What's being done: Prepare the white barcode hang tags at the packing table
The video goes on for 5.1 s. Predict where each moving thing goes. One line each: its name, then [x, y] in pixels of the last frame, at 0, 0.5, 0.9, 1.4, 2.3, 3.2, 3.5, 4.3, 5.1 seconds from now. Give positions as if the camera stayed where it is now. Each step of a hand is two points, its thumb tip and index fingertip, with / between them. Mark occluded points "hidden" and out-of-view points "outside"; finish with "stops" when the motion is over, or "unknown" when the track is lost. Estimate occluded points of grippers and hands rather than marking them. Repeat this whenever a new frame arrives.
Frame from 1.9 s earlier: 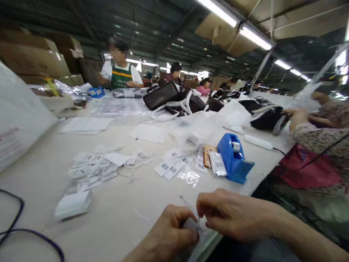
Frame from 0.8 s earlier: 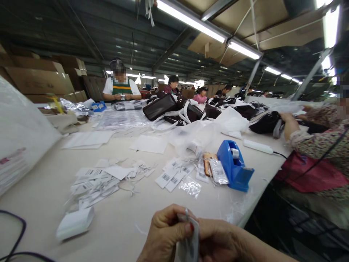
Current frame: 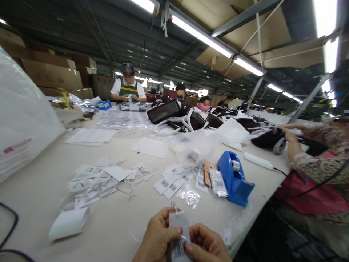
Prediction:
white barcode tag in clear sleeve: [179, 237] [216, 181] [211, 184] stops
white barcode hang tag with string: hidden hidden hidden hidden hidden hidden [170, 179] [165, 196] [177, 208]
left hand: [184, 232]/[181, 214] [163, 202]/[161, 196] [161, 201]/[164, 188] [167, 205]/[167, 194] [167, 204]/[166, 194] [166, 204]/[166, 193] [162, 199]/[161, 188] [174, 199]/[179, 208] [182, 214]/[185, 208]
right hand: [189, 247]/[188, 244] [212, 190]/[210, 187] [181, 179]/[177, 179] [181, 170]/[179, 174] [192, 161]/[188, 164] [194, 154]/[189, 156] [186, 151]/[181, 152] [183, 149]/[177, 150] [202, 152]/[198, 154]

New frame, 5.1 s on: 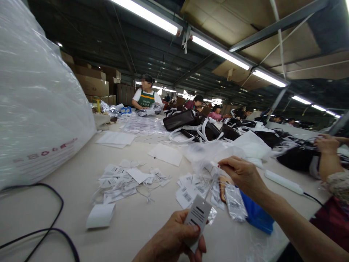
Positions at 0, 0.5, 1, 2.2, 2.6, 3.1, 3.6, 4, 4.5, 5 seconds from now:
white barcode hang tag with string: [197, 221] [196, 221] [185, 198] [200, 240] [197, 232] [194, 227] [186, 213] [188, 214] [199, 223] [199, 225]
small clear plastic sleeve: [210, 215] [210, 215] [210, 215] [210, 215] [210, 215] [210, 215] [204, 207] [204, 213] [212, 224] [211, 224]
left hand: [203, 227]/[204, 222] [199, 229]/[201, 222] [183, 206]/[189, 206] [201, 234]/[202, 239] [199, 225]/[196, 227] [199, 226]/[198, 225] [189, 213]/[188, 213] [190, 215]/[188, 217] [202, 225]/[205, 215] [202, 226]/[205, 216]
right hand: [222, 165]/[218, 167] [224, 171]/[219, 173] [193, 200]/[191, 206] [200, 223]/[199, 219] [203, 225]/[203, 227] [200, 230]/[201, 239] [207, 208]/[209, 216] [212, 205]/[215, 214] [214, 213]/[217, 223] [212, 220]/[208, 218]

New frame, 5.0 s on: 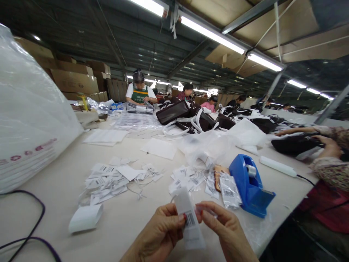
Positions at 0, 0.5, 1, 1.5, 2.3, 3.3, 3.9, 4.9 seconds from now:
white barcode hang tag with string: [189, 218] [193, 225] [194, 228] [193, 225] [193, 225] [193, 225] [176, 200] [181, 201]
small clear plastic sleeve: [201, 217] [203, 220] [203, 221] [204, 218] [203, 222] [203, 222] [206, 227] [196, 232]
left hand: [191, 219]/[195, 209] [195, 226]/[200, 219] [196, 228]/[201, 219] [195, 226]/[199, 215] [195, 225]/[199, 214] [195, 226]/[199, 215] [177, 200]/[177, 194] [180, 203]/[181, 194]
right hand: [202, 212]/[198, 210] [202, 212]/[209, 219] [202, 209]/[202, 218] [207, 203]/[203, 217] [202, 217]/[198, 207] [205, 218]/[203, 216] [206, 225]/[209, 232] [195, 230]/[198, 239]

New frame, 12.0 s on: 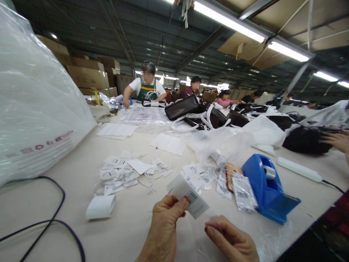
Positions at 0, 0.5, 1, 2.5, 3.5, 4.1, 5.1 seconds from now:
white barcode hang tag with string: [189, 196] [190, 198] [191, 199] [196, 214] [199, 231] [199, 239] [200, 246]
small clear plastic sleeve: hidden [208, 226] [209, 225] [201, 229] [201, 236] [199, 240] [200, 244]
left hand: [190, 199]/[189, 199] [192, 201]/[190, 201] [193, 201]/[192, 201] [187, 197]/[186, 202] [192, 207]/[190, 213] [195, 207]/[192, 211] [196, 211]/[193, 213]

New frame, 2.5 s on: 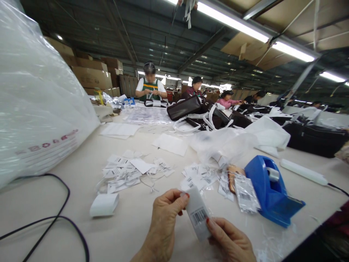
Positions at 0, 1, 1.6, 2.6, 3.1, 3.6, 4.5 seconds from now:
white barcode hang tag with string: [198, 214] [202, 231] [201, 239] [203, 246] stops
small clear plastic sleeve: [203, 229] [203, 236] [201, 240] [203, 244] stops
left hand: [190, 197]/[189, 202] [194, 207]/[192, 213] [197, 207]/[195, 211] [198, 212]/[195, 213] [198, 210]/[196, 215] [198, 214]/[195, 215] [201, 213]/[194, 221]

